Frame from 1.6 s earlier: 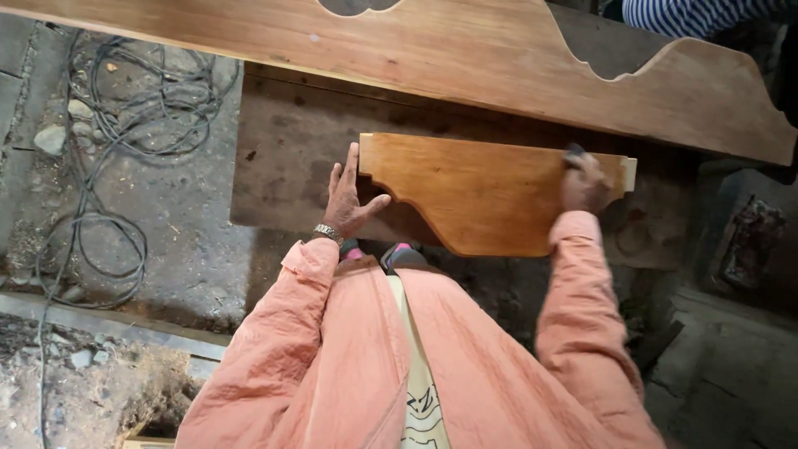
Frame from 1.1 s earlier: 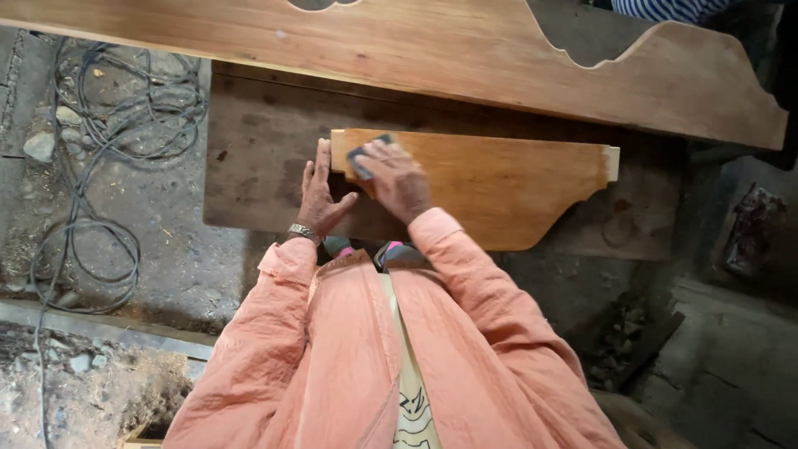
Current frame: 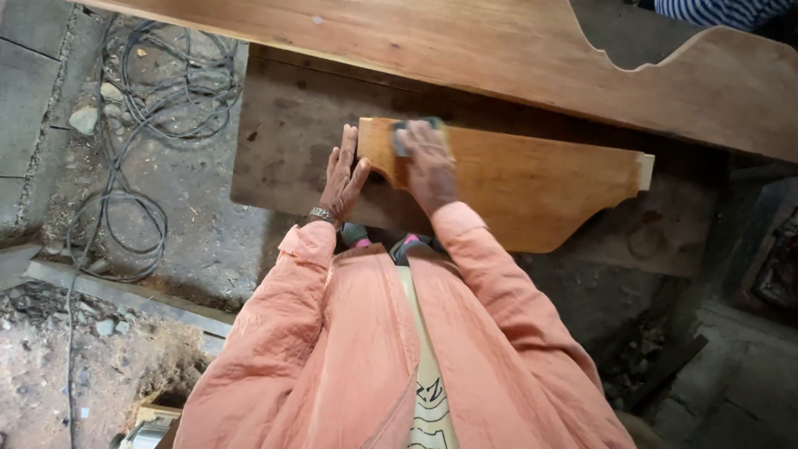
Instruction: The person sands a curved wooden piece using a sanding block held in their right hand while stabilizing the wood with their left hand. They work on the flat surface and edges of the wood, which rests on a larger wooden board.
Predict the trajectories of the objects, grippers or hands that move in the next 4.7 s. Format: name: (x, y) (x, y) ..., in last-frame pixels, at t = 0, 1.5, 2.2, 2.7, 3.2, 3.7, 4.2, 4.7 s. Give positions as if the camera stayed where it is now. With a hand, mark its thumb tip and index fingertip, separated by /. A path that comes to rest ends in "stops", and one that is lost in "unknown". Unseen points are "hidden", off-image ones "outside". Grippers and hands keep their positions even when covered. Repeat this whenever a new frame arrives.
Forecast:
small curved orange wooden piece: (505, 181) (500, 184) (488, 185) (499, 184) (492, 184) (493, 187) (504, 183) (500, 184)
gray sanding pad: (416, 135) (399, 141) (631, 167) (429, 153) (561, 181) (569, 179) (441, 196) (605, 187)
right hand: (410, 157)/(399, 133) (396, 156)/(387, 136) (619, 170)/(633, 158) (432, 172)/(415, 145) (558, 191)/(557, 169) (580, 191)/(578, 168) (434, 210)/(430, 189) (591, 191)/(604, 179)

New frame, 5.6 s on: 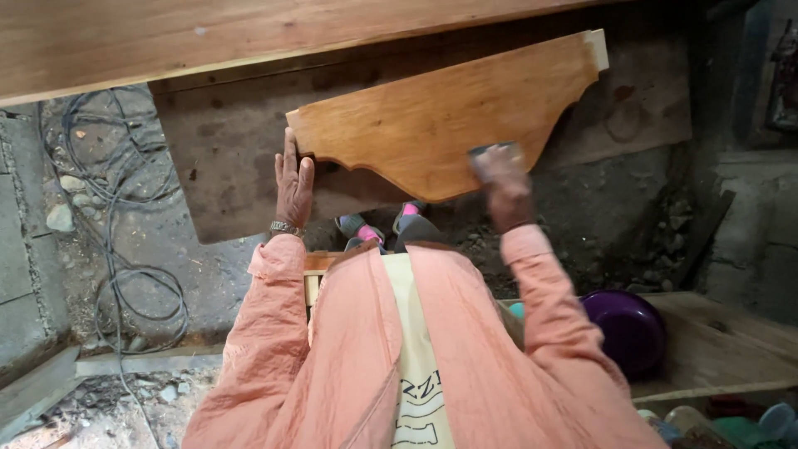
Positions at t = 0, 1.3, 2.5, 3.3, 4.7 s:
small curved orange wooden piece: (451, 122) (454, 124) (441, 136) (453, 131) (444, 133)
gray sanding pad: (493, 160) (497, 166) (446, 83) (565, 76) (449, 75)
right hand: (489, 176)/(476, 159) (495, 181)/(480, 164) (451, 105)/(439, 81) (552, 79)/(560, 61) (445, 97)/(438, 75)

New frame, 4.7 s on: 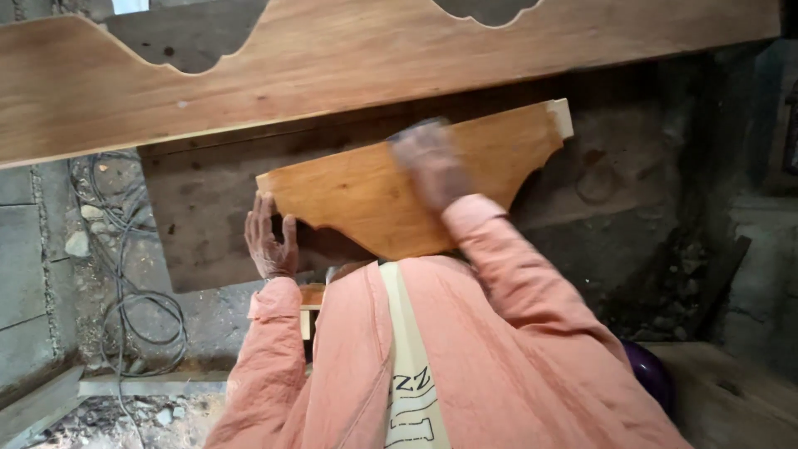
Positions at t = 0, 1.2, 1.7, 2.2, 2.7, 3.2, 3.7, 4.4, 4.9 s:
small curved orange wooden piece: (411, 193) (425, 187) (419, 191) (422, 187) (417, 190) (421, 184) (414, 193) (426, 186) (422, 186)
gray sanding pad: (418, 138) (283, 205) (561, 118) (321, 202) (534, 135) (351, 206) (395, 166) (334, 186) (510, 124)
left hand: (292, 218)/(268, 196) (282, 229)/(254, 202) (289, 223)/(259, 201) (289, 224)/(260, 200) (294, 221)/(261, 201) (276, 226)/(261, 198) (283, 226)/(262, 200) stops
right hand: (414, 158)/(407, 139) (296, 223)/(270, 218) (550, 131)/(555, 116) (328, 217)/(308, 208) (533, 152)/(528, 134) (358, 225)/(338, 215) (396, 182)/(384, 170) (336, 199)/(318, 184) (497, 133)/(495, 124)

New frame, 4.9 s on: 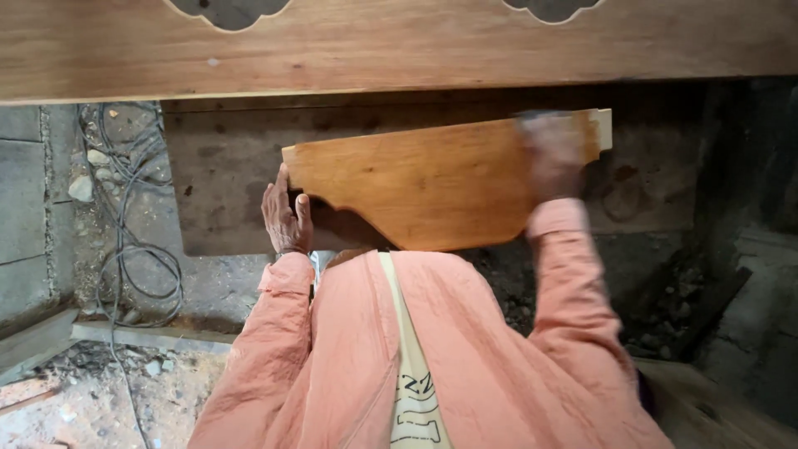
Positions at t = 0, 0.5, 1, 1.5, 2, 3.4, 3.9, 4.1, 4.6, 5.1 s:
gray sanding pad: (544, 126) (401, 136) (424, 137) (557, 119) (443, 165) (477, 190) (587, 129) (489, 158) (317, 181) (553, 146)
right hand: (529, 134)/(528, 123) (405, 151)/(385, 136) (420, 159)/(409, 142) (583, 138)/(583, 126) (435, 181)/(424, 163) (473, 203)/(468, 184) (573, 143)/(582, 124) (490, 173)/(496, 153) (319, 200)/(298, 184) (542, 156)/(556, 139)

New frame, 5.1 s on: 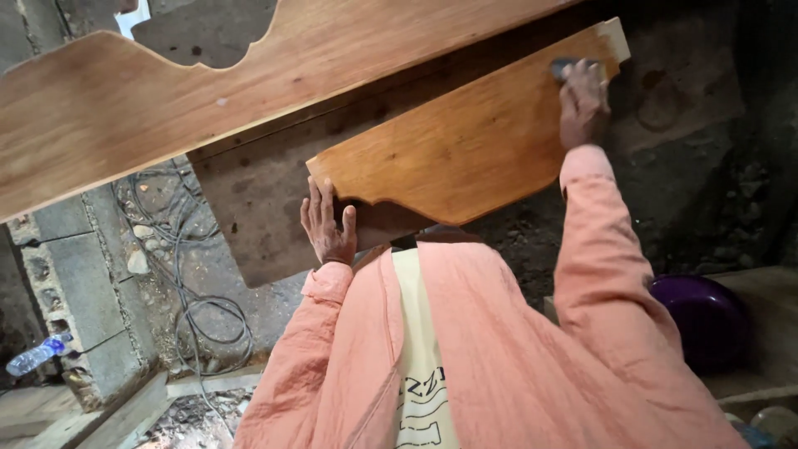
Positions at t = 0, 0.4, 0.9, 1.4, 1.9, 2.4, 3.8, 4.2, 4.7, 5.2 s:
small curved orange wooden piece: (476, 140) (484, 135) (479, 138) (489, 129) (501, 112) (494, 95) (492, 108) stops
gray sanding pad: (572, 71) (407, 159) (576, 112) (547, 176) (692, 74) outside (562, 30) (573, 29) (579, 26) (577, 24)
left hand: (350, 206)/(327, 181) (375, 207)/(335, 175) (448, 227)/(462, 176) (465, 191)/(485, 174) (471, 204)/(477, 163) (443, 149)/(424, 121) (456, 165)/(436, 140) stops
right hand: (563, 85)/(574, 63) (413, 175)/(392, 158) (563, 133)/(561, 109) (556, 191)/(541, 175) (713, 83)/(709, 70) outside (581, 58)/(559, 46) (593, 52)/(576, 38) (589, 48)/(583, 35) (592, 37)/(584, 28)

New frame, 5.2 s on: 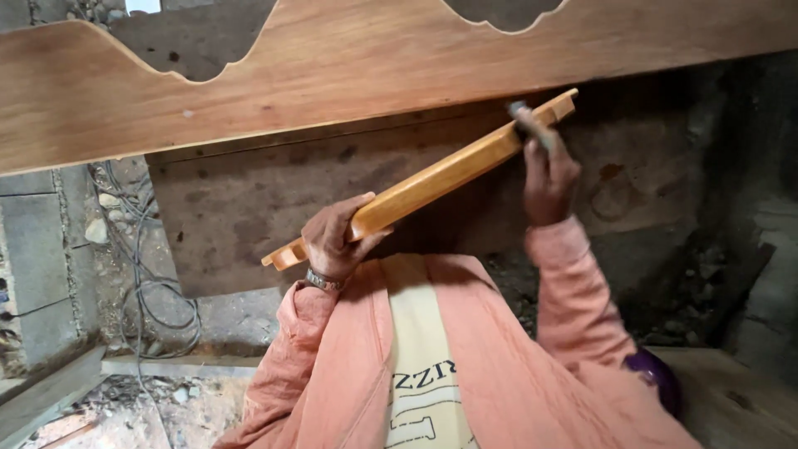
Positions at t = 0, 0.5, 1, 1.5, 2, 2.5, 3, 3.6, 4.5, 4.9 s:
gray sanding pad: (521, 117) (533, 106) (565, 91) (561, 100) (566, 105) (560, 108) (519, 125) (462, 159) (504, 131) (403, 193)
right hand: (532, 133)/(528, 122) (540, 133)/(532, 116) (566, 113)/(570, 97) (568, 116)/(566, 106) (571, 120)/(572, 115) (566, 122)/(571, 117) (527, 152)/(519, 132) (482, 184)/(444, 165) (489, 171)/(485, 149) (419, 233)/(392, 203)

